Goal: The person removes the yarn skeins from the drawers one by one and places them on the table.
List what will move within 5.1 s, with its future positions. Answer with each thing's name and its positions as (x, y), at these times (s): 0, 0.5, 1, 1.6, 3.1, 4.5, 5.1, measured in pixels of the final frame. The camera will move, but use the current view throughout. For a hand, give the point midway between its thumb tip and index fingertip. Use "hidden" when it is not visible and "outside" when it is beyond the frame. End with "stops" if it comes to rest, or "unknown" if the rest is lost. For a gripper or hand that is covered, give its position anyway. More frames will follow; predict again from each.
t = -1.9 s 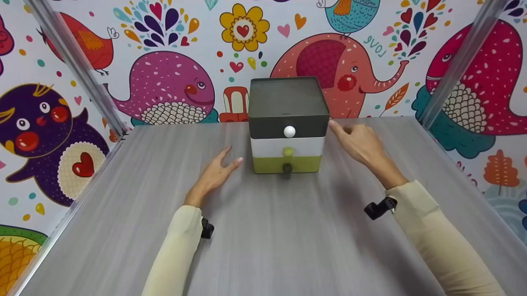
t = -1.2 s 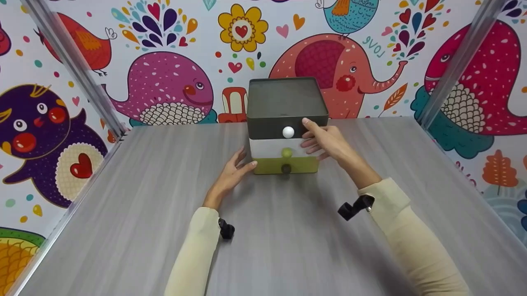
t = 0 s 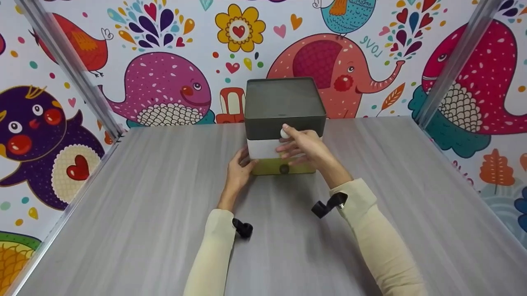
dark gray drawer with white knob: (285, 129) (285, 129) (285, 133) (287, 140) (291, 151) (295, 169) (295, 175)
left hand: (252, 156) (253, 156) (252, 156) (252, 159) (250, 163) (248, 165) (244, 164)
right hand: (281, 138) (281, 138) (282, 141) (283, 151) (289, 164) (293, 191) (292, 198)

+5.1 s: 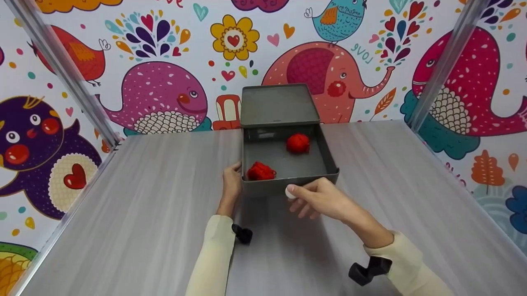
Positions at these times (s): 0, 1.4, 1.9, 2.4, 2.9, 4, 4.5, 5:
round red yarn ball: (298, 143) (298, 143) (298, 143) (297, 144) (298, 138) (348, 128) (351, 143) (351, 155)
right hand: (288, 201) (295, 149) (295, 149) (294, 150) (294, 145) (344, 132) (348, 147) (348, 159)

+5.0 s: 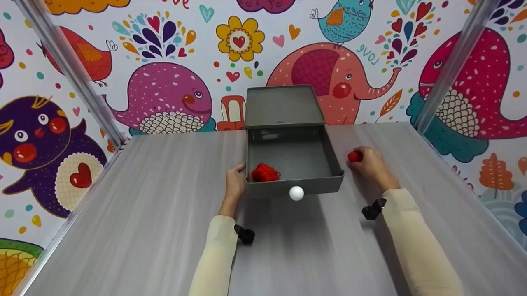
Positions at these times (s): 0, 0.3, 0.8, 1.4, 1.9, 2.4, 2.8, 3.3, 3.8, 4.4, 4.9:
oblong red yarn skein: (265, 173) (265, 173) (265, 173) (265, 173) (265, 173) (265, 173) (265, 173) (263, 172) (261, 171) (276, 149) (325, 140)
left hand: (246, 171) (244, 171) (246, 169) (246, 169) (247, 168) (245, 170) (245, 170) (242, 173) (244, 170) (243, 165) (239, 144)
right hand: (353, 161) (353, 162) (353, 159) (338, 132) (319, 121) (289, 143) (272, 160) (264, 172) (263, 176) (277, 154) (329, 142)

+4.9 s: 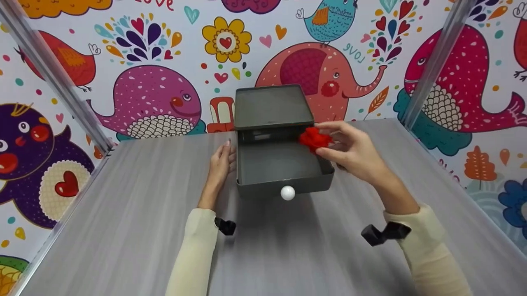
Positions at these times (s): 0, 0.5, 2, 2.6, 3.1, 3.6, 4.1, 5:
oblong red yarn skein: (315, 139) (359, 144) (371, 160) stops
left hand: (229, 145) (232, 122) (243, 121) stops
right hand: (318, 141) (359, 145) (372, 164) (379, 152) (368, 132) (361, 147) (336, 184) (290, 202)

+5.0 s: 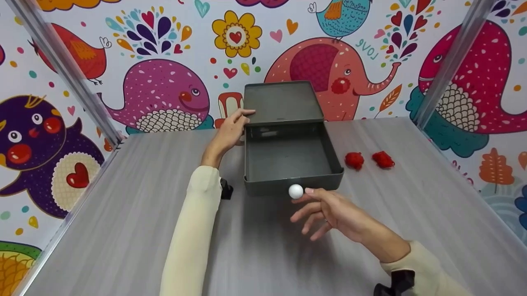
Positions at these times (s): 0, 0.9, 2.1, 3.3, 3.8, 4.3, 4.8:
dark gray drawer with white knob: (294, 179) (292, 176) (290, 154) (286, 145) (285, 138) (284, 133) (284, 131)
right hand: (298, 200) (288, 194) (287, 166) (284, 154) (282, 148) (281, 142) (281, 140)

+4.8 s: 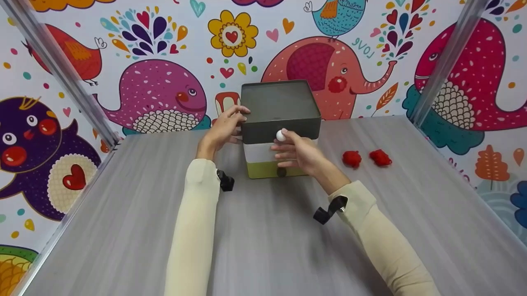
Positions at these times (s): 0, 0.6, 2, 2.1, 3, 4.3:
white drawer with green knob: (278, 151) (278, 151) (278, 151) (280, 152) (280, 156) (285, 172)
right hand: (278, 140) (278, 145) (279, 159) (279, 159) (279, 162) (283, 182)

